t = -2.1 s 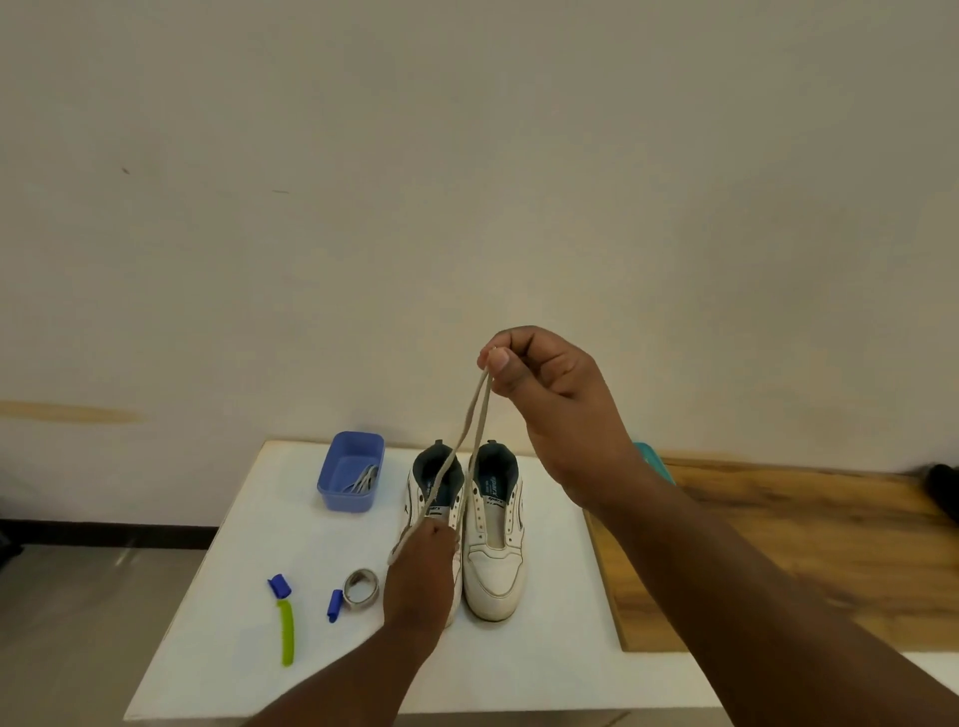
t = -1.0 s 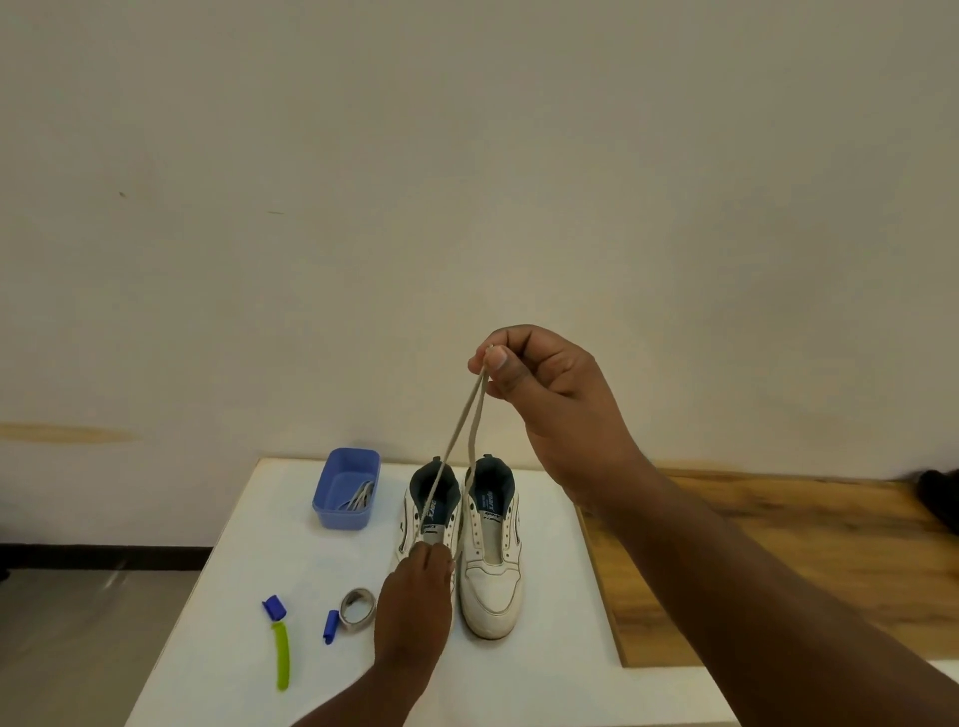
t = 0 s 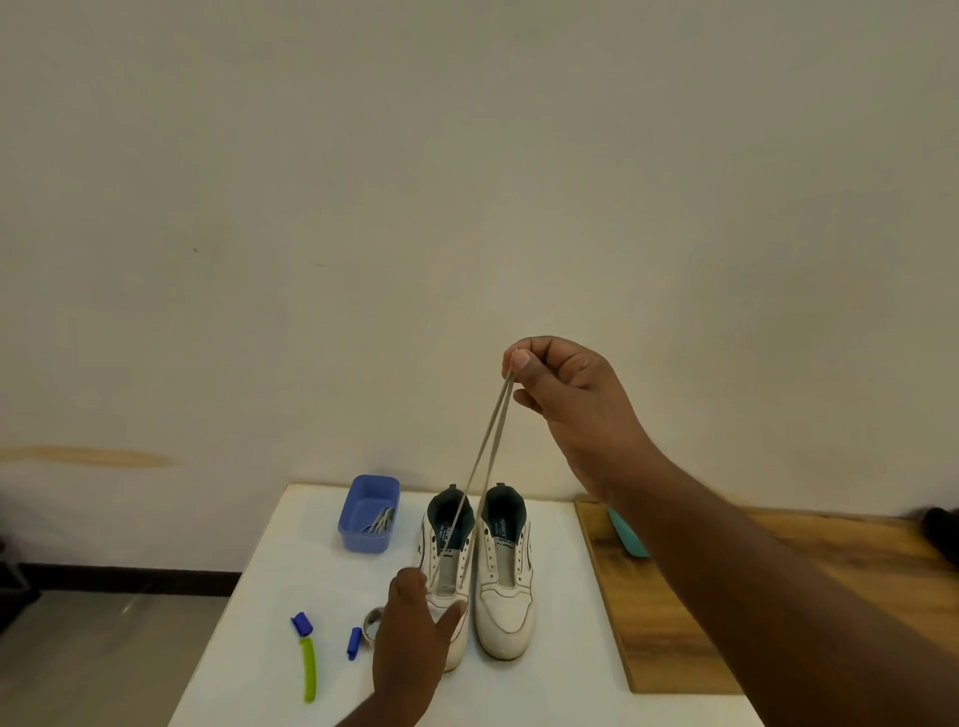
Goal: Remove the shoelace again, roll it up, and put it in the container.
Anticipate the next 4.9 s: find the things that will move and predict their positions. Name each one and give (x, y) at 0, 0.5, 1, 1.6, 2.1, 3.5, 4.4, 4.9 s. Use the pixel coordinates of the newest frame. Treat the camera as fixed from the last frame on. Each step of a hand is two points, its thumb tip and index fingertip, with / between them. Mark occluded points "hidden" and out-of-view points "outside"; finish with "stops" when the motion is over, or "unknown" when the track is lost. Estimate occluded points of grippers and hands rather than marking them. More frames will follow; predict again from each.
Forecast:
white shoelace: (490, 442) (485, 467) (556, 541) (484, 595) (463, 585) (463, 592) (486, 580) (484, 578)
left hand: (465, 601)/(428, 578) (494, 409)/(502, 410) (414, 457)/(440, 460) (431, 579)/(435, 582) (444, 576)/(446, 572) (457, 581)/(457, 578) (475, 599)/(450, 545) (478, 592)/(461, 535)
right hand: (516, 356)/(503, 362) (505, 368)/(489, 373) (619, 417)/(602, 416) (509, 588)/(502, 585) (456, 576)/(465, 579) (475, 575)/(473, 588) (539, 538)/(536, 537) (495, 616)/(493, 606)

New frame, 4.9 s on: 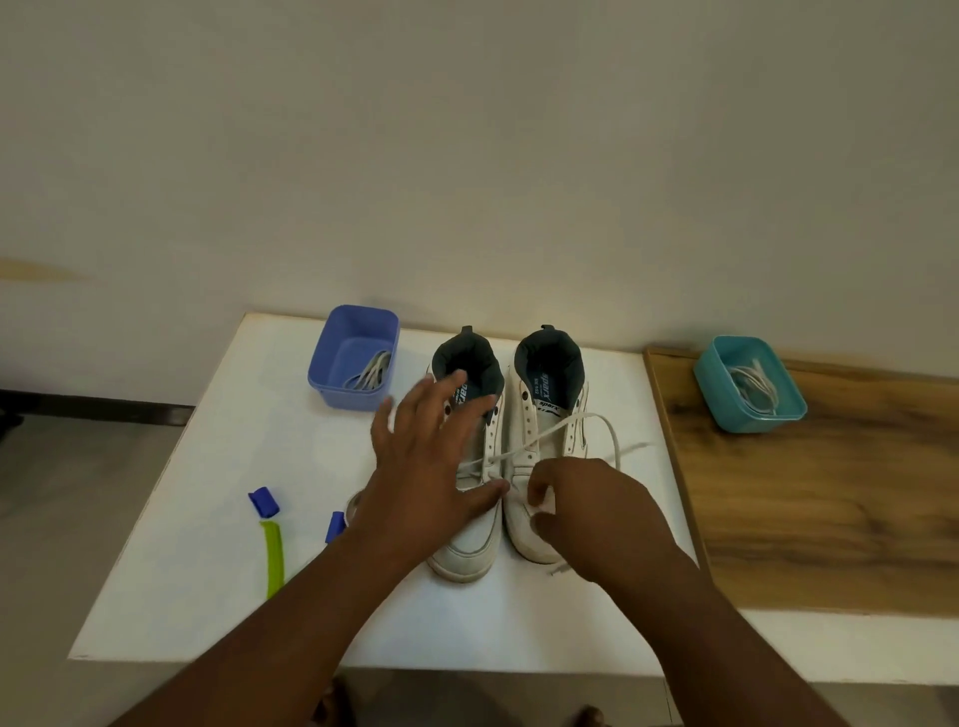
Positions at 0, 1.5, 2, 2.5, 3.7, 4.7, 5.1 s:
white shoelace: (520, 457) (489, 446) (480, 473) (461, 483) (455, 486) (435, 473) (455, 470)
white sneaker: (468, 456) (460, 452) (460, 452) (455, 457) (457, 458) (447, 448) (448, 450)
left hand: (510, 480)/(488, 398) (498, 431)/(509, 467) (390, 405)/(400, 409) (451, 440)/(434, 461) (449, 475)/(445, 461) (413, 407)/(416, 417) (423, 420)/(418, 430)
right hand: (534, 510)/(531, 495) (528, 422)/(510, 403) (501, 432)/(490, 417) (474, 450)/(468, 456) (466, 462)/(457, 474) (445, 481)/(444, 447) (467, 504)/(478, 520)

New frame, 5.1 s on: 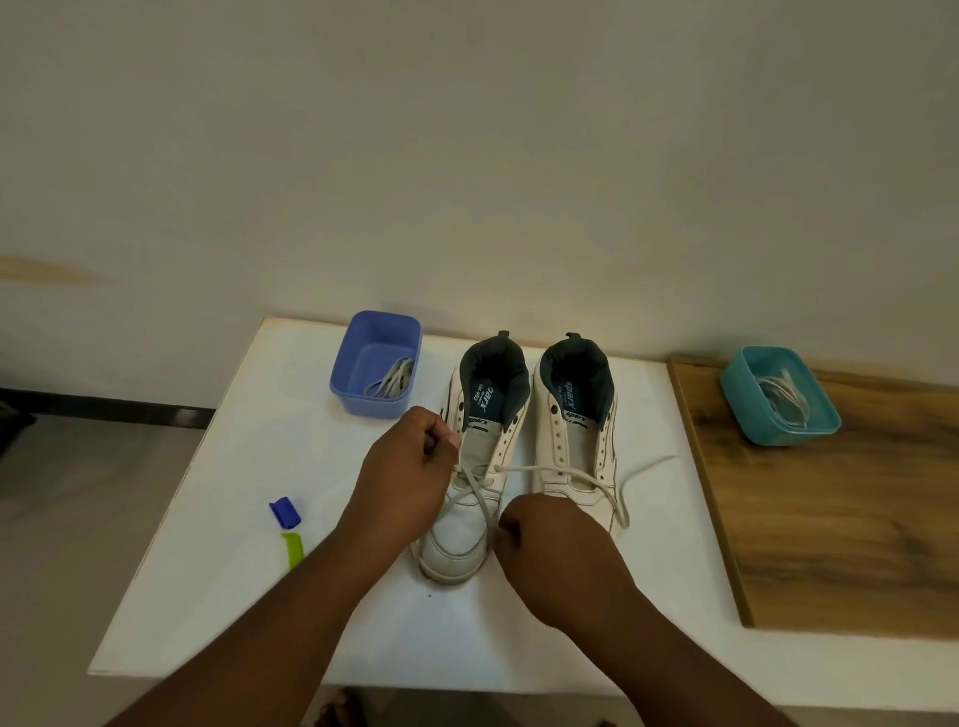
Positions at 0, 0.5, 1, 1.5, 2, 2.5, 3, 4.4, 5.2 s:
white shoelace: (482, 483) (480, 484) (483, 484) (475, 485) (469, 460) (481, 472) (480, 472) (501, 477) (491, 473)
white sneaker: (474, 462) (474, 462) (485, 460) (483, 460) (486, 459) (487, 461) (487, 460) (495, 461) (495, 461)
left hand: (450, 431)/(445, 440) (439, 427)/(439, 437) (439, 422)/(445, 435) (430, 389)/(441, 401) (400, 371)/(418, 394) (482, 455)/(456, 447) (459, 436)/(435, 453) (484, 393)/(512, 424) (499, 398)/(527, 419)
right hand: (495, 518)/(506, 535) (495, 520)/(499, 540) (502, 532)/(493, 550) (524, 466)/(496, 423) (526, 472)/(501, 445) (487, 471)/(498, 450) (503, 474)/(500, 449) (549, 445)/(538, 437) (498, 471)/(500, 493)

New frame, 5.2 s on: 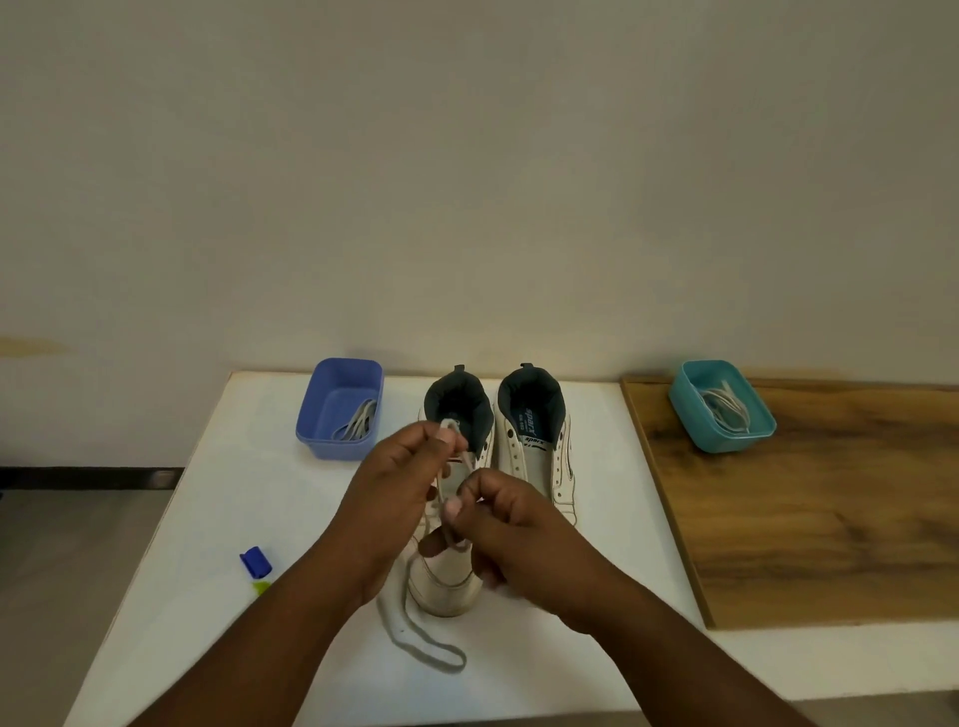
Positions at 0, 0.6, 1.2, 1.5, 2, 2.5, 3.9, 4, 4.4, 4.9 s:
white shoelace: (444, 502) (523, 545) (457, 541) (454, 544) (448, 538) (441, 536) (442, 522) (445, 522) (436, 502) (443, 508)
left hand: (446, 431)/(473, 448) (520, 581)/(503, 598) (448, 481)/(452, 507) (457, 477)/(457, 507) (432, 477)/(441, 500) (449, 470)/(427, 476) (436, 486)/(438, 489) (441, 490)/(439, 493) (385, 436)/(398, 433) (415, 449)/(416, 464)
right hand: (448, 499)/(455, 521) (544, 423)/(506, 427) (449, 508)/(455, 530) (455, 500)/(457, 521) (449, 495)/(438, 496) (463, 474)/(466, 481) (455, 487)/(453, 488) (456, 488)/(452, 489) (471, 475)/(461, 478) (484, 483)/(464, 470)

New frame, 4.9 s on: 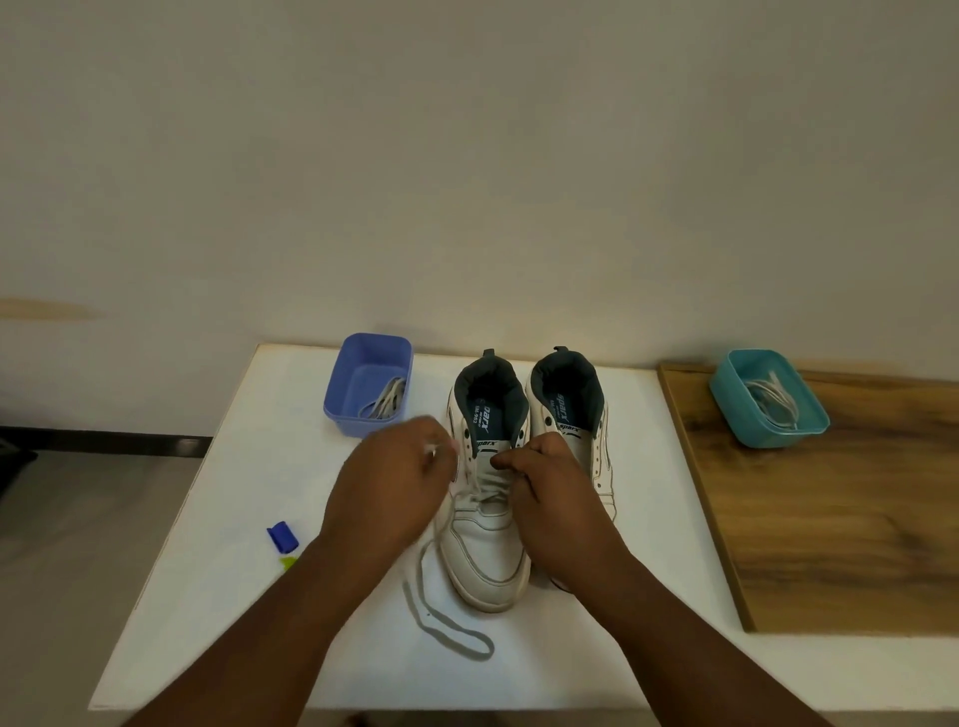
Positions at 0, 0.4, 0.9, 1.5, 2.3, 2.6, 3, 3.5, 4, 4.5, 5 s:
white shoelace: (475, 492) (480, 489) (472, 486) (459, 531) (460, 454) (465, 459) (482, 473) (498, 476) (508, 479) stops
left hand: (448, 430)/(449, 446) (472, 444)/(448, 434) (452, 466)/(446, 435) (484, 474)/(479, 505) (394, 430)/(416, 424) (395, 428)/(405, 439) (463, 459)/(408, 383) (493, 446)/(491, 445) (494, 472)/(491, 466) (502, 460)/(500, 453) (504, 458)/(505, 452)
right hand: (517, 468)/(495, 454) (516, 465)/(494, 450) (518, 476)/(494, 450) (509, 473)/(492, 449) (512, 452)/(502, 466) (532, 452)/(529, 459) (514, 461)/(505, 446) (525, 459)/(516, 427) (527, 470)/(506, 442) (525, 470)/(506, 438) (526, 469)/(522, 437)

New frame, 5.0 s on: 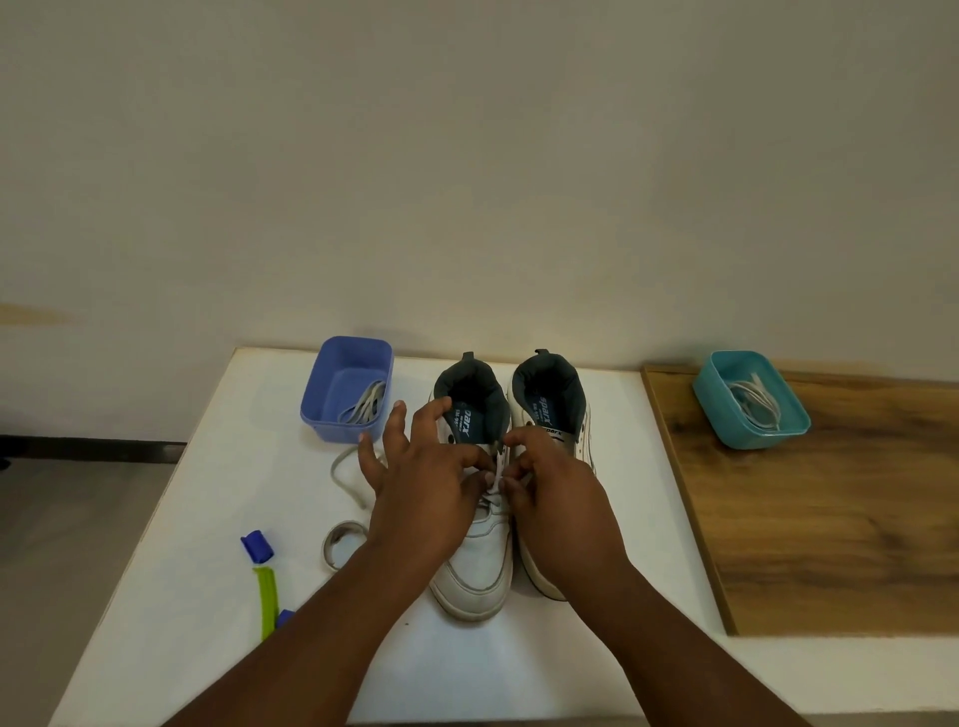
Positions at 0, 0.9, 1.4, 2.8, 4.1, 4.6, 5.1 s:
white shoelace: (493, 483) (489, 481) (505, 476) (463, 476) (484, 480) (494, 484) (496, 487)
left hand: (485, 464)/(486, 457) (504, 510)/(472, 430) (490, 505)/(435, 407) (404, 425)/(424, 408) (472, 442)/(471, 437) (477, 466)/(469, 457) (487, 462)/(488, 452)
right hand: (507, 474)/(503, 442) (530, 466)/(521, 466) (611, 411)/(626, 386) (467, 494)/(452, 518) (513, 463)/(516, 446) (514, 464)/(513, 438) (513, 464)/(505, 461)

